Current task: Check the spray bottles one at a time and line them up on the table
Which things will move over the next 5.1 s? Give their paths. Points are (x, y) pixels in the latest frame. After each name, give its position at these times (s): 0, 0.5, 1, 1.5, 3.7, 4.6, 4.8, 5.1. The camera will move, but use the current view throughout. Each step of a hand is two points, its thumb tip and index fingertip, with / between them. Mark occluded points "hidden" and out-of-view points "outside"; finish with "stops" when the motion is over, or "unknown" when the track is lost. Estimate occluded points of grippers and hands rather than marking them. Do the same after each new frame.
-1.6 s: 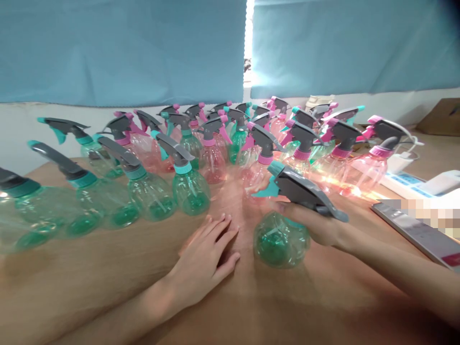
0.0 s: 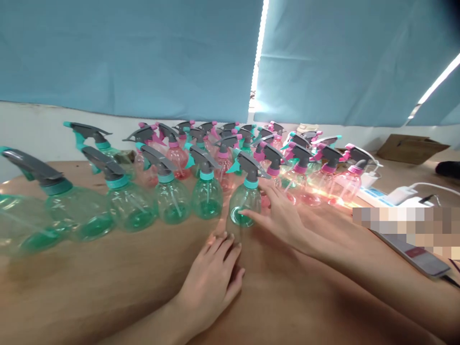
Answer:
green spray bottle with teal trigger: (247, 196) (239, 188) (239, 186) stops
pink spray bottle with grey head: (270, 180) (270, 180) (270, 180) (270, 180) (312, 222) (306, 211) stops
left hand: (240, 267)/(241, 249) (240, 268)/(242, 249) (238, 264)/(244, 244) (253, 241)/(259, 224) (286, 263)/(279, 221) (272, 260)/(270, 229) (272, 260)/(270, 231) (270, 258)/(269, 233)
right hand: (243, 212)/(253, 184) (235, 198)/(249, 174) (246, 198)/(254, 178) (271, 182)/(278, 168) (294, 199)/(283, 200) (293, 189)/(297, 197) (295, 189)/(298, 198) (296, 190)/(304, 200)

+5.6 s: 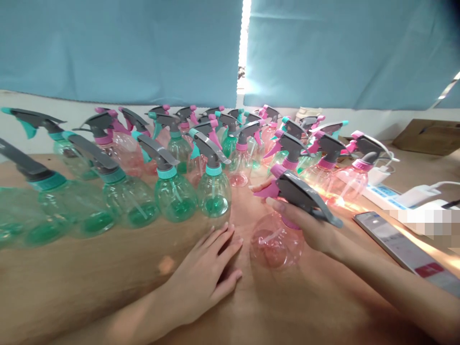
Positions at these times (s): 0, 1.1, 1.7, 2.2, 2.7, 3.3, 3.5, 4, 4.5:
right hand: (267, 201)/(270, 209) (268, 202)/(282, 209) (268, 201)/(279, 208) (269, 199)/(275, 208) (268, 202)/(280, 208) (273, 201)/(281, 213) (271, 205)/(276, 211) (269, 207)/(271, 204) (271, 201)/(270, 205)

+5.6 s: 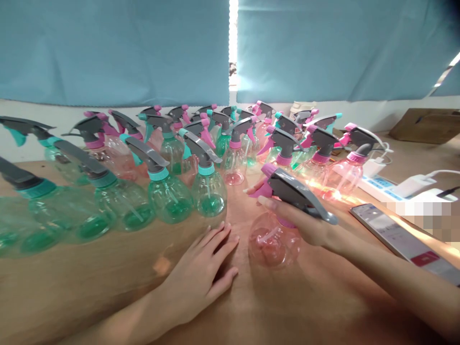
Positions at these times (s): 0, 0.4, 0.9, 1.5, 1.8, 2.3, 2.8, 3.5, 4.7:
right hand: (261, 199)/(270, 205) (261, 200)/(279, 209) (258, 203)/(261, 199) (256, 205)/(256, 193) (259, 201)/(257, 194) (259, 202)/(261, 204) (258, 202)/(274, 207) (261, 200)/(277, 206) (259, 204)/(263, 200)

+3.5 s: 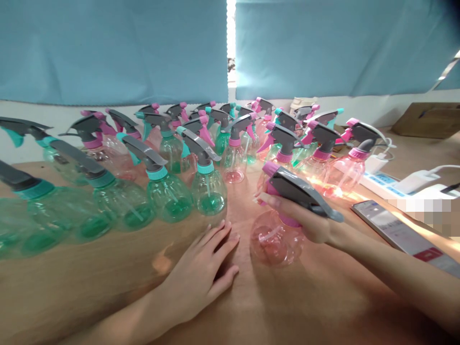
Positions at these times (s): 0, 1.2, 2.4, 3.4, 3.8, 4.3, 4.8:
pink spray bottle with grey head: (280, 223) (278, 222) (280, 223) (283, 228) (281, 225) (260, 203) (246, 180)
right hand: (262, 198)/(277, 204) (259, 202)/(263, 198) (261, 199)/(271, 202) (273, 205)/(257, 194) (277, 244)/(280, 201) (255, 221)/(268, 194) (241, 193)/(252, 167)

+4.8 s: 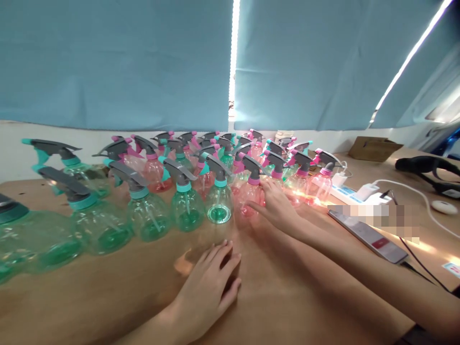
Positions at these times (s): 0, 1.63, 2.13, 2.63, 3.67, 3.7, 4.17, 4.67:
pink spray bottle with grey head: (275, 177) (278, 187) (297, 229) (299, 247) (278, 220) stops
left hand: (233, 277)/(242, 259) (272, 244)/(281, 236) (290, 259)/(278, 215) (300, 274)/(286, 226) (251, 282)/(251, 239) (250, 282)/(251, 239) (246, 280)/(251, 239) (249, 280)/(251, 244)
right hand: (247, 202)/(254, 182) (273, 185)/(277, 182) (293, 239)/(292, 221) (289, 224)/(273, 201) (266, 199)/(277, 209) (266, 199)/(278, 209) (265, 206)/(259, 205) unknown

